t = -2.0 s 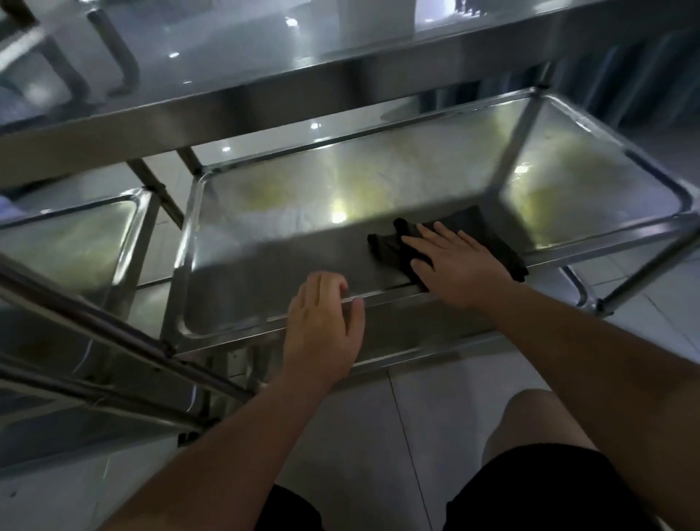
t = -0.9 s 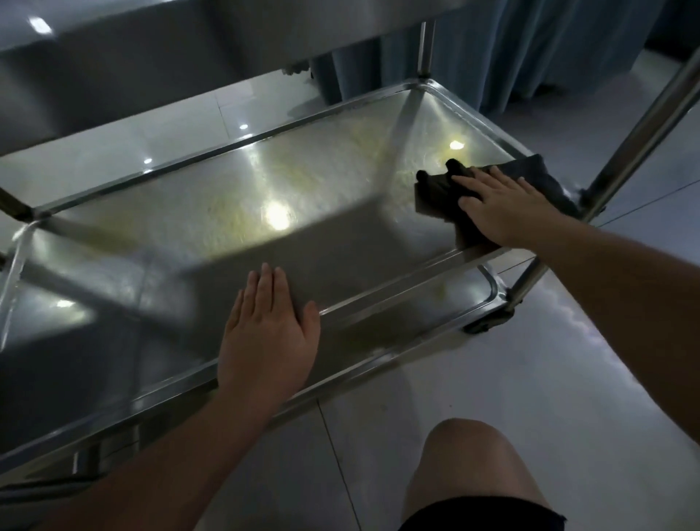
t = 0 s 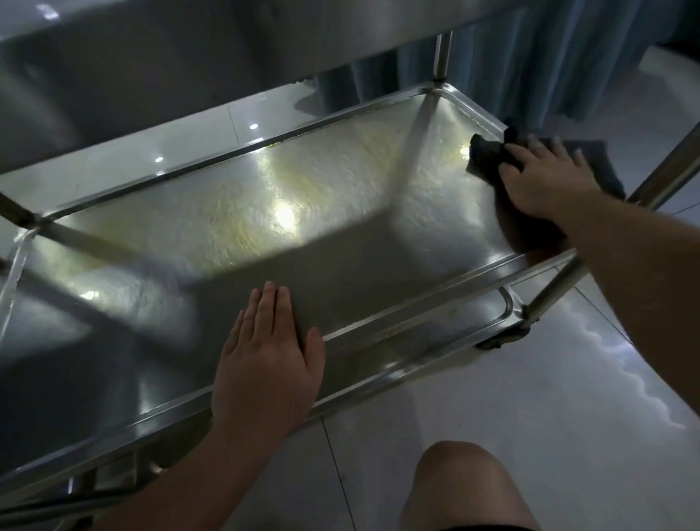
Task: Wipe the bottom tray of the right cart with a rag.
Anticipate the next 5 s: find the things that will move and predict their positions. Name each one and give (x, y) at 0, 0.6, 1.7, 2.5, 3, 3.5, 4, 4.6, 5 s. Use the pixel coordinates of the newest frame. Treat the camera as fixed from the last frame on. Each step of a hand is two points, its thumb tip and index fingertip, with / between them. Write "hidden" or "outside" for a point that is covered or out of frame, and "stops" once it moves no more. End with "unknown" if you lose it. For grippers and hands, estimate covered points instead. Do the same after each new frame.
dark cleaning rag: (545, 177) (439, 205) (384, 224) (270, 255) (231, 290) (238, 323) (431, 235) (423, 250) (552, 201)
left hand: (307, 330)/(275, 297) (311, 329)/(277, 292) (114, 373)/(93, 349) (113, 374)/(87, 342) (98, 389)/(76, 362) (103, 383)/(89, 349) (181, 358)/(170, 337) (276, 332)/(259, 294) (272, 334)/(257, 295)
right hand: (501, 168)/(506, 147) (401, 211)/(395, 186) (335, 220)/(349, 194) (217, 259)/(237, 227) (189, 310)/(184, 278) (192, 350)/(188, 311) (396, 239)/(386, 215) (378, 261)/(373, 229) (505, 205)/(509, 179)

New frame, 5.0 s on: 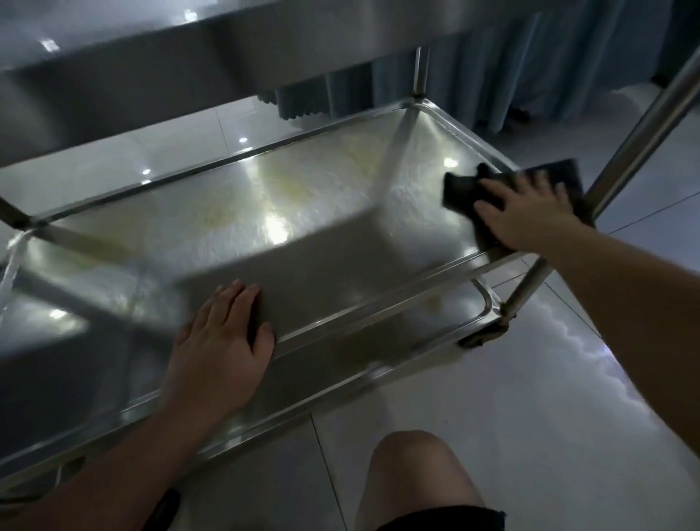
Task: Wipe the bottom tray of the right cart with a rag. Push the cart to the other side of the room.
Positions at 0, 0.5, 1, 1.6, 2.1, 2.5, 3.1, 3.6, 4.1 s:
dark cleaning rag: (518, 201) (399, 272) (286, 328) outside hidden hidden hidden hidden hidden
left hand: (264, 322)/(250, 288) (263, 325)/(250, 289) (193, 374)/(187, 319) unknown
right hand: (477, 205)/(481, 183) (357, 287)/(369, 249) (289, 373)/(251, 313) unknown

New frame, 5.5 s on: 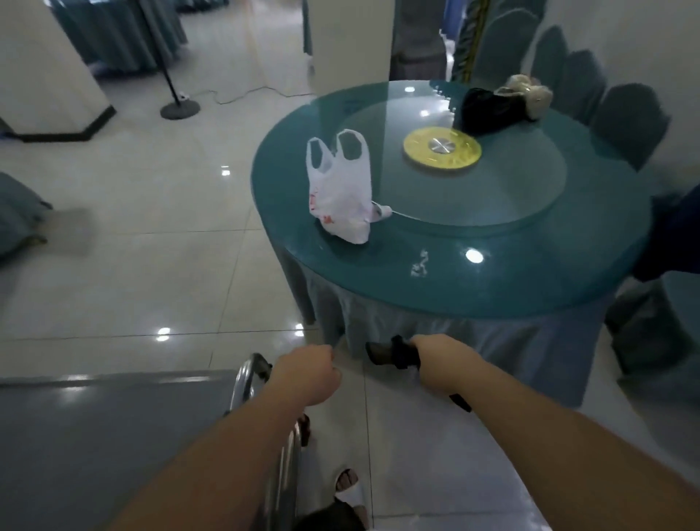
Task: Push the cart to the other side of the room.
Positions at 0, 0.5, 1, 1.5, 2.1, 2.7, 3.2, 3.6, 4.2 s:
dark cleaning rag: (404, 355) (296, 284) (219, 305) (150, 359) (112, 387) (94, 377) (105, 346) (159, 323) (202, 348)
left hand: (335, 367)/(329, 358) (241, 331)/(234, 332) (194, 375)/(192, 386) (146, 417)/(147, 430) (162, 396)/(174, 401) (159, 392)/(161, 414) (163, 327)/(174, 342) (215, 307)/(226, 319) (247, 326)/(255, 336)
right hand: (423, 369)/(416, 358) (316, 284)/(302, 280) (235, 288)/(220, 298) (162, 336)/(156, 347) (102, 364)/(105, 384) (82, 364)/(87, 376) (90, 341)/(100, 351) (141, 319)/(157, 328) (190, 343)/(197, 349)

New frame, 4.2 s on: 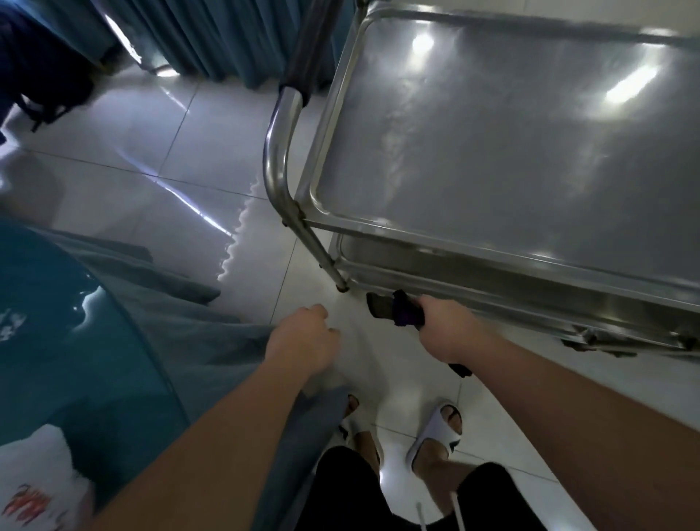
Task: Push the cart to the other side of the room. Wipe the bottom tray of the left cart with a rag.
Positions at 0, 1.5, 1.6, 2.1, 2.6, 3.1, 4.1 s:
dark cleaning rag: (406, 311) (407, 200) (390, 203) (382, 188) (367, 249) (370, 189) (429, 272)
left hand: (330, 328)/(326, 315) (325, 238)/(325, 248) (325, 237)/(324, 249) (324, 239)/(325, 250) (325, 240)/(327, 249) (326, 241)/(329, 252) (339, 261)/(321, 263)
right hand: (424, 322)/(416, 313) (383, 202)/(389, 182) (366, 207)/(370, 186) (361, 191)/(360, 173) (359, 267)/(342, 255) (349, 195)/(345, 177) (408, 286)/(406, 264)

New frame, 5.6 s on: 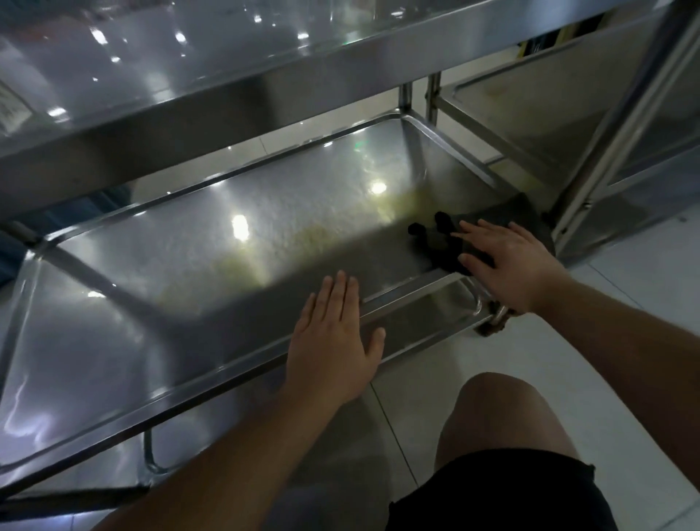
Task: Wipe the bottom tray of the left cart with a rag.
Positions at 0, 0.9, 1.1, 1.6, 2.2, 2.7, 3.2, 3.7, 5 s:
dark cleaning rag: (483, 239) (441, 219) (475, 177) (365, 216) (377, 186) (421, 201) (289, 251) (315, 217) (251, 298)
left hand: (381, 323)/(350, 271) (385, 337)/(350, 283) (381, 342)/(349, 286) (376, 346)/(347, 290) (378, 346)/(349, 288) (372, 332)/(349, 273) (154, 345)/(126, 332) (154, 349)/(119, 331) (66, 390)/(43, 364)
right hand: (464, 254)/(454, 231) (420, 238)/(405, 217) (441, 184)/(440, 165) (338, 233)/(326, 218) (343, 191)/(346, 175) (390, 203)/(393, 185) (252, 266)/(253, 242) (276, 223)/(286, 203) (217, 316)/(217, 290)

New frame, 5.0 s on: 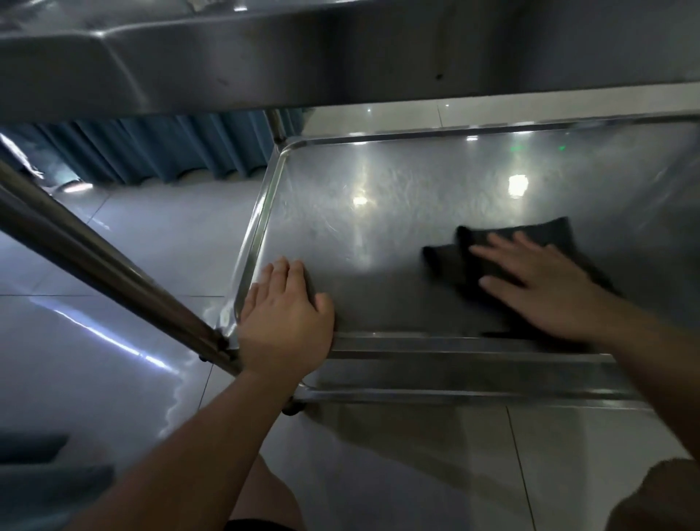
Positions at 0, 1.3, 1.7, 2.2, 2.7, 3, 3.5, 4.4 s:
dark cleaning rag: (521, 274) (454, 328) (445, 382) (374, 406) (338, 322) (321, 341) (371, 342) (318, 293)
left hand: (314, 287)/(294, 254) (317, 288)/(309, 284) (320, 283)/(307, 259) (314, 420)/(319, 410) (268, 417)/(257, 397) (279, 388)/(265, 367) (278, 370)/(272, 379) (280, 377)/(272, 382)
right hand: (479, 278)/(467, 249) (431, 378)/(409, 314) (445, 413)/(411, 383) (382, 419)/(372, 401) (341, 336)/(345, 312) (299, 347)/(304, 319) (350, 347)/(347, 324) (294, 301)/(293, 283)

